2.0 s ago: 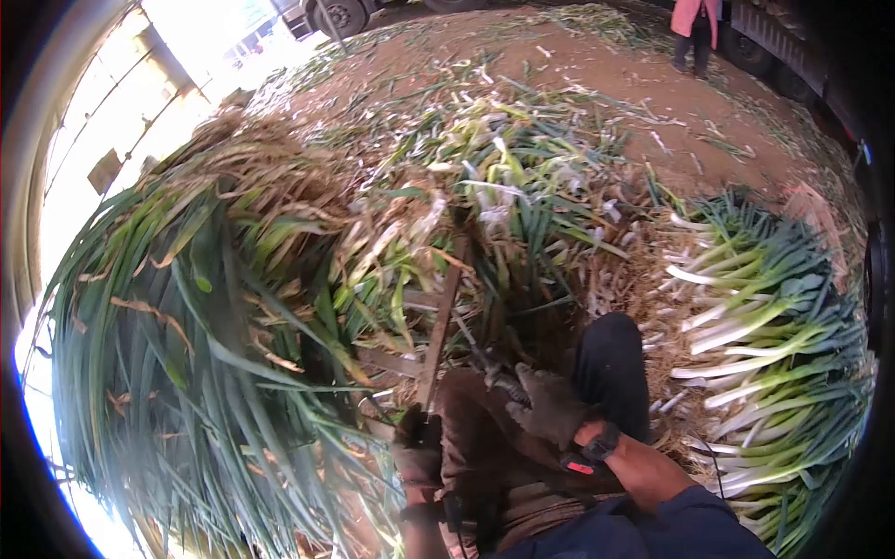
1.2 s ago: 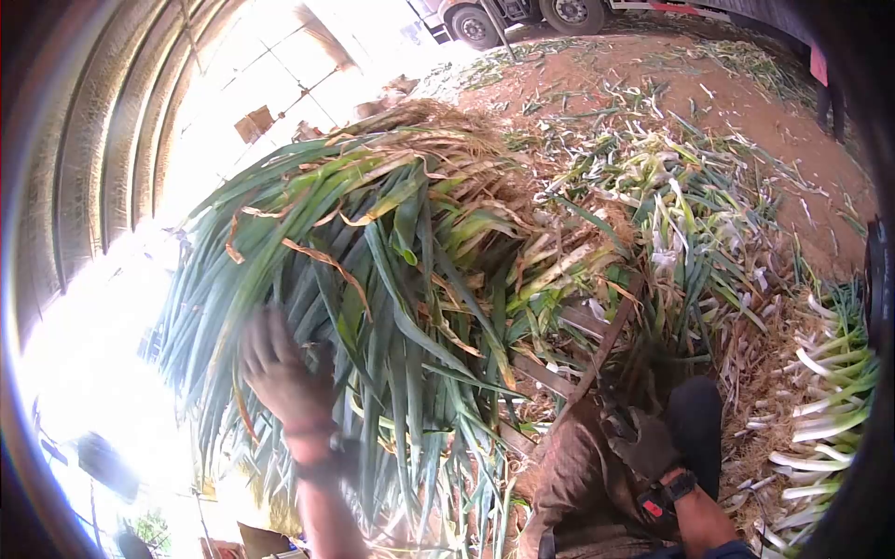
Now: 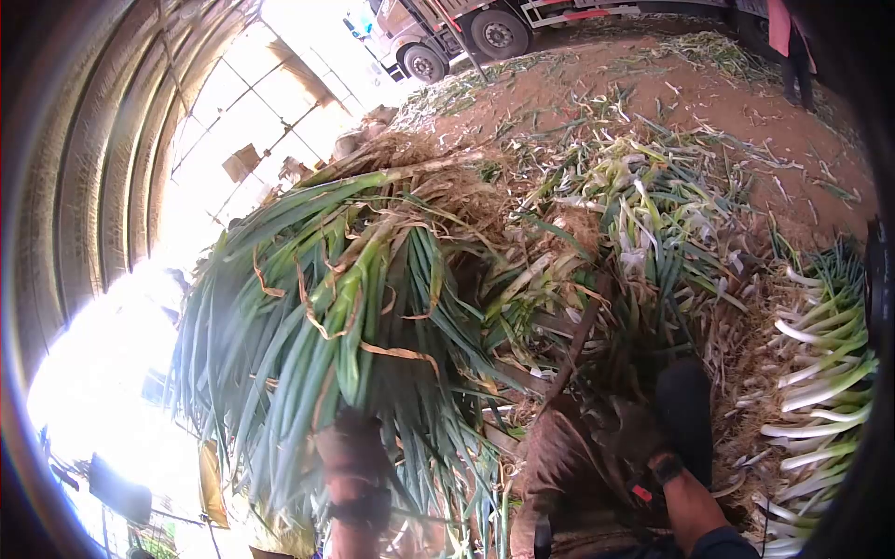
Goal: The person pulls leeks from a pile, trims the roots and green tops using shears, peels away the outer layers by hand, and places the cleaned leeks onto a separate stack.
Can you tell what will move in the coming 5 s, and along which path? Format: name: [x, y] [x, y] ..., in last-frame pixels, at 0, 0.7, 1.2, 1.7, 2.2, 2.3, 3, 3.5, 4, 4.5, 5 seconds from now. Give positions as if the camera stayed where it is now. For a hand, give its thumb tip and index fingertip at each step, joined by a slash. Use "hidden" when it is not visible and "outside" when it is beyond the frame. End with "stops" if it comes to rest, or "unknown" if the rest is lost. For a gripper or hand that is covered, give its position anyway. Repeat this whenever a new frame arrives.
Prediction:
dark metal trimming tool: [598, 414] [602, 389] [598, 403] [586, 373] [568, 302] [568, 295] [592, 367] [606, 369] [559, 408] [541, 317] [561, 406]
bunch of unpeeled leeks: [357, 286] [485, 368] [526, 342] hidden hidden hidden hidden hidden hidden hidden hidden
thick leek: hidden hidden [551, 327] [547, 325] [548, 315] [549, 315] [554, 368] [627, 432] [598, 444] stops
left hand: [378, 421]/[358, 426] [526, 511]/[497, 505] [548, 367]/[539, 358] [559, 364]/[538, 361] [566, 356]/[538, 353] [567, 361]/[542, 356] [566, 425]/[561, 401] [615, 488]/[613, 458] [520, 374]/[505, 377] [526, 387]/[514, 390] [534, 408]/[531, 401]
right hand: [596, 436]/[612, 392] [607, 425]/[628, 392] [602, 431]/[621, 393] [597, 402]/[607, 365] [578, 331]/[588, 304] [577, 323]/[587, 298] [602, 401]/[612, 362] [614, 402]/[627, 363] [574, 435]/[575, 393] [551, 346]/[557, 320] [573, 438]/[574, 396]

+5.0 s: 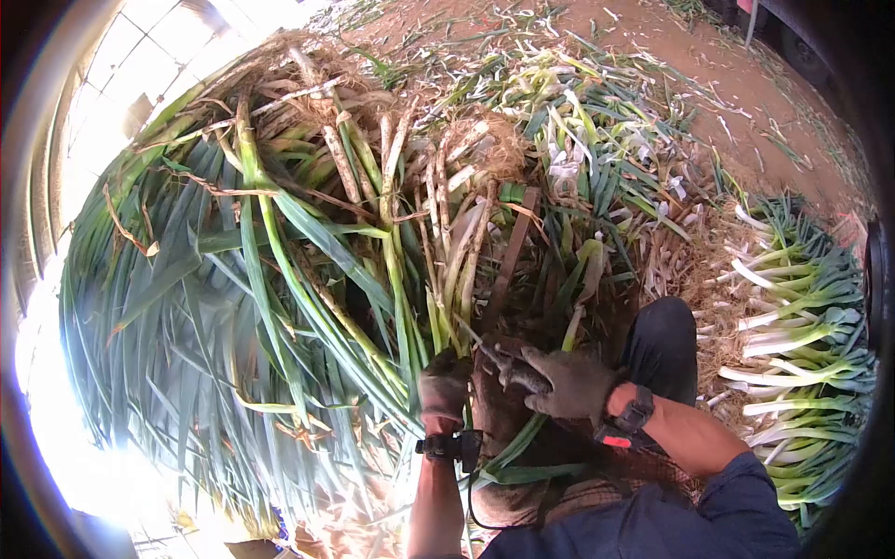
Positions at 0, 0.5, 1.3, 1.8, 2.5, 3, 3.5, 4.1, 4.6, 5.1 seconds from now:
dark metal trimming tool: [506, 365] [503, 363] [483, 317] [521, 341] [513, 333] [529, 364] [506, 322] [517, 373] [511, 297] [517, 254]
thin leek: [442, 310] [436, 316] [477, 344] [502, 356] [513, 356] [511, 373] [526, 362] [575, 347] [561, 331] [561, 331]
slender leek: hidden hidden hidden hidden hidden hidden hidden [473, 294] [473, 288] [473, 269]
pale-stemmed leek: hidden hidden hidden [443, 315] [443, 315] [443, 315] [443, 315] [443, 315] [448, 299] [452, 278]
left hand: [467, 360]/[462, 350] [480, 367]/[471, 350] [502, 403]/[492, 380] [521, 423]/[513, 409] [526, 425]/[518, 411] [522, 427]/[515, 410] [530, 440]/[522, 422] [553, 477]/[569, 455] [491, 354]/[472, 334] [479, 324]/[444, 313]
right hand: [528, 407]/[521, 350] [533, 401]/[528, 356] [504, 355]/[507, 309] [541, 377]/[543, 330] [537, 370]/[537, 323] [557, 403]/[555, 350] [525, 353]/[527, 310] [544, 401]/[548, 348] [524, 330]/[533, 292] [524, 291]/[541, 253]

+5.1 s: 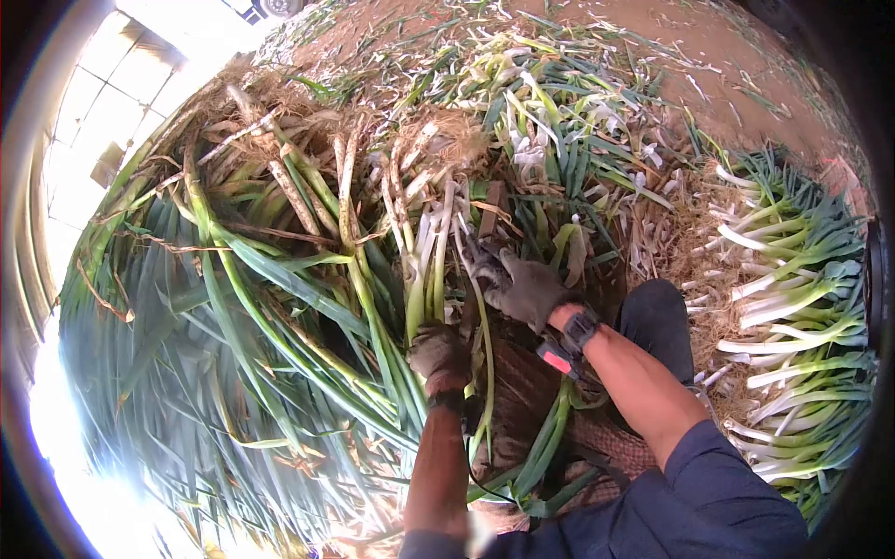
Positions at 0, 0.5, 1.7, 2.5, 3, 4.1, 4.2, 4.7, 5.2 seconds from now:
dark metal trimming tool: [480, 260] [522, 342] [507, 390] [485, 329] [525, 347] [511, 339] [510, 340] [509, 330] [490, 322]
slender leek: [439, 279] [540, 313] [461, 330] [461, 330] hidden hidden hidden hidden hidden
pale-stemmed leek: [417, 293] [432, 330] [432, 330] [443, 333] [462, 323] [466, 333] [466, 333] [466, 333] hidden
leek with withered skin: hidden hidden hidden hidden hidden [415, 294] [417, 282] [425, 267] [306, 228]
left hand: [455, 333]/[419, 327] [507, 384]/[485, 377] [338, 207]/[332, 196] [454, 388]/[436, 385] [491, 361]/[472, 346] [443, 329]/[429, 336] [434, 313]/[425, 319] [431, 302]/[425, 308] [227, 168]/[226, 172]
right hand: [491, 298]/[505, 254] [536, 393]/[545, 334] [531, 426]/[533, 381] [502, 369]/[506, 320] [545, 393]/[554, 339] [527, 369]/[536, 329] [528, 376]/[536, 327] [526, 365]/[533, 317] [508, 353]/[513, 314]

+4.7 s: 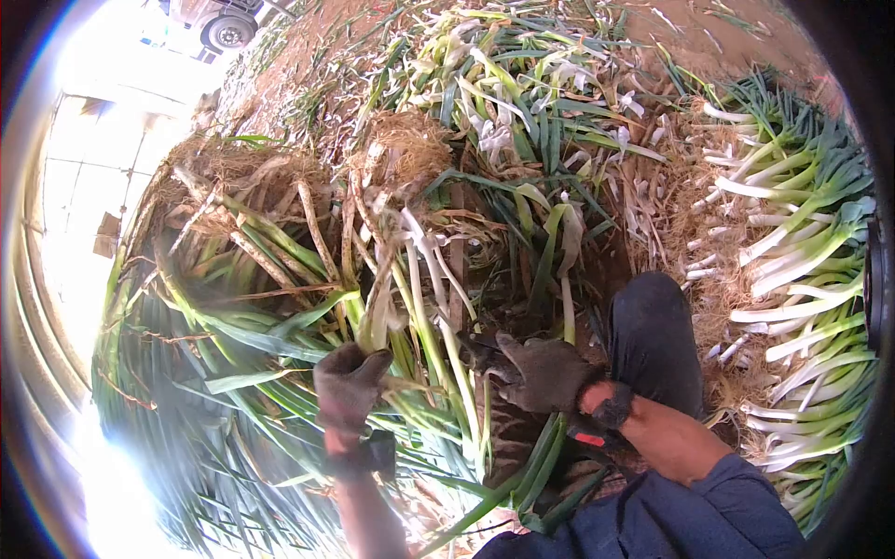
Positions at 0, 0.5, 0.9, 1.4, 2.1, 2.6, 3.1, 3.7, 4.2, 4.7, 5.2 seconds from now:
dark metal trimming tool: [481, 355] [465, 345] [478, 335] [452, 363] [405, 271] [417, 272] [459, 329] [406, 334] [443, 391] [415, 332] [467, 339]
leek with withered skin: [375, 319] [245, 329] [385, 41] hidden hidden hidden hidden hidden hidden hidden hidden
long leek with roots: hidden hidden [405, 306] [414, 325] [408, 306] [433, 312] [459, 295] [445, 328] stops
green-topped leek: hidden hidden hidden hidden hidden hidden hidden [364, 327] [385, 347] [405, 363] [477, 391]
left hand: [387, 352]/[384, 357] [164, 310]/[168, 306] [218, 138]/[228, 129] [442, 369]/[440, 362] [448, 347]/[428, 326] [462, 368]/[453, 346] [470, 360]/[469, 352] [410, 352]/[382, 345] [434, 391]/[414, 371] [465, 433]/[442, 407] [498, 472]/[481, 442]
right hand: [502, 390]/[506, 335] [487, 375]/[489, 332] [492, 368]/[495, 325] [477, 384]/[476, 352] [429, 304]/[427, 259] [443, 305]/[445, 256] [476, 368]/[480, 318] [425, 360]/[420, 318] [469, 408]/[455, 370] [431, 348]/[427, 311] [486, 373]/[490, 328]

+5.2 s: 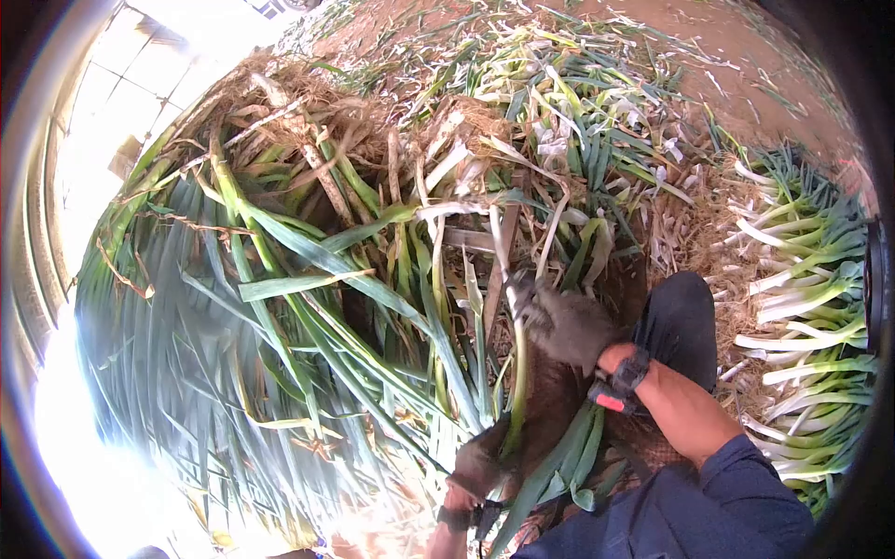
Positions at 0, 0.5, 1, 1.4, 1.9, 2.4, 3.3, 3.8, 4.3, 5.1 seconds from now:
dark metal trimming tool: [522, 296] [514, 350] [491, 370] [487, 269] [501, 388] [497, 301] [481, 314] [498, 331] [520, 357] [480, 300]
green-topped leek: [520, 349] [531, 310] [531, 310] [531, 310] [531, 310] hidden hidden hidden hidden hidden
leek with loose skin: hidden [441, 287] [441, 287] [443, 305] [432, 324] [464, 335] [465, 345] [468, 351] [515, 382] [524, 367]
left hand: [516, 446]/[502, 412] [436, 325]/[426, 327] [418, 309]/[415, 306] [452, 361]/[434, 359] [450, 371]/[433, 358] [485, 385]/[467, 371] [489, 398]/[472, 384] [495, 404]/[480, 391] [517, 441]/[508, 421] [460, 345]/[439, 337]
right hand: [535, 332]/[543, 291] [535, 384]/[529, 340] [512, 393]/[508, 353] [494, 297]/[503, 273] [530, 423]/[522, 384] [509, 332]/[516, 303] [499, 344]/[504, 309] [515, 364]/[514, 328] [534, 389]/[530, 341] [491, 326]/[491, 280]

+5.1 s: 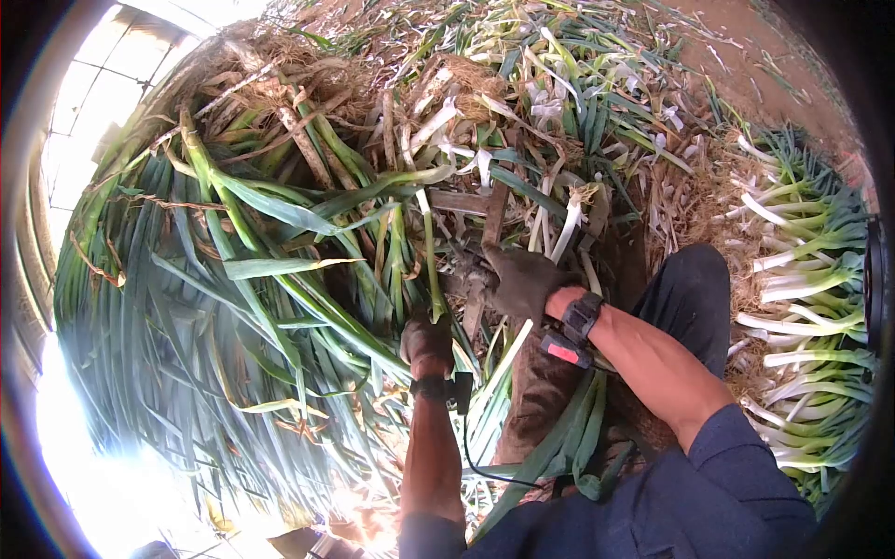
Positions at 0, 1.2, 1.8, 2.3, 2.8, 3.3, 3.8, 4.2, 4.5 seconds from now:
dark metal trimming tool: [471, 267] [481, 305] [489, 287] [505, 382] [511, 398] [496, 311] [491, 374] [471, 293] [469, 290]
slender green leek: [432, 273] [443, 293] [479, 331] hidden hidden hidden hidden hidden hidden
slender green leek: hidden hidden hidden [441, 309] [438, 312] [468, 316] [496, 319] [509, 266] [509, 266]
unpeeled leek: hidden hidden hidden hidden hidden [399, 252] [399, 252] [401, 229] [413, 229]
left hand: [450, 315]/[428, 307] [470, 331]/[453, 319] [498, 388]/[481, 366] [472, 359]/[441, 333] [471, 367]/[433, 330] [498, 390]/[474, 358] [488, 378]/[480, 352] [416, 265]/[401, 264] [420, 278]/[409, 276]
right hand: [484, 295]/[484, 245] [503, 330]/[498, 288] [507, 317]/[512, 280] [532, 414]/[521, 374] [539, 428]/[528, 388] [515, 342]/[518, 306] [513, 399]/[506, 346] [500, 332]/[494, 281] [496, 330]/[491, 281]

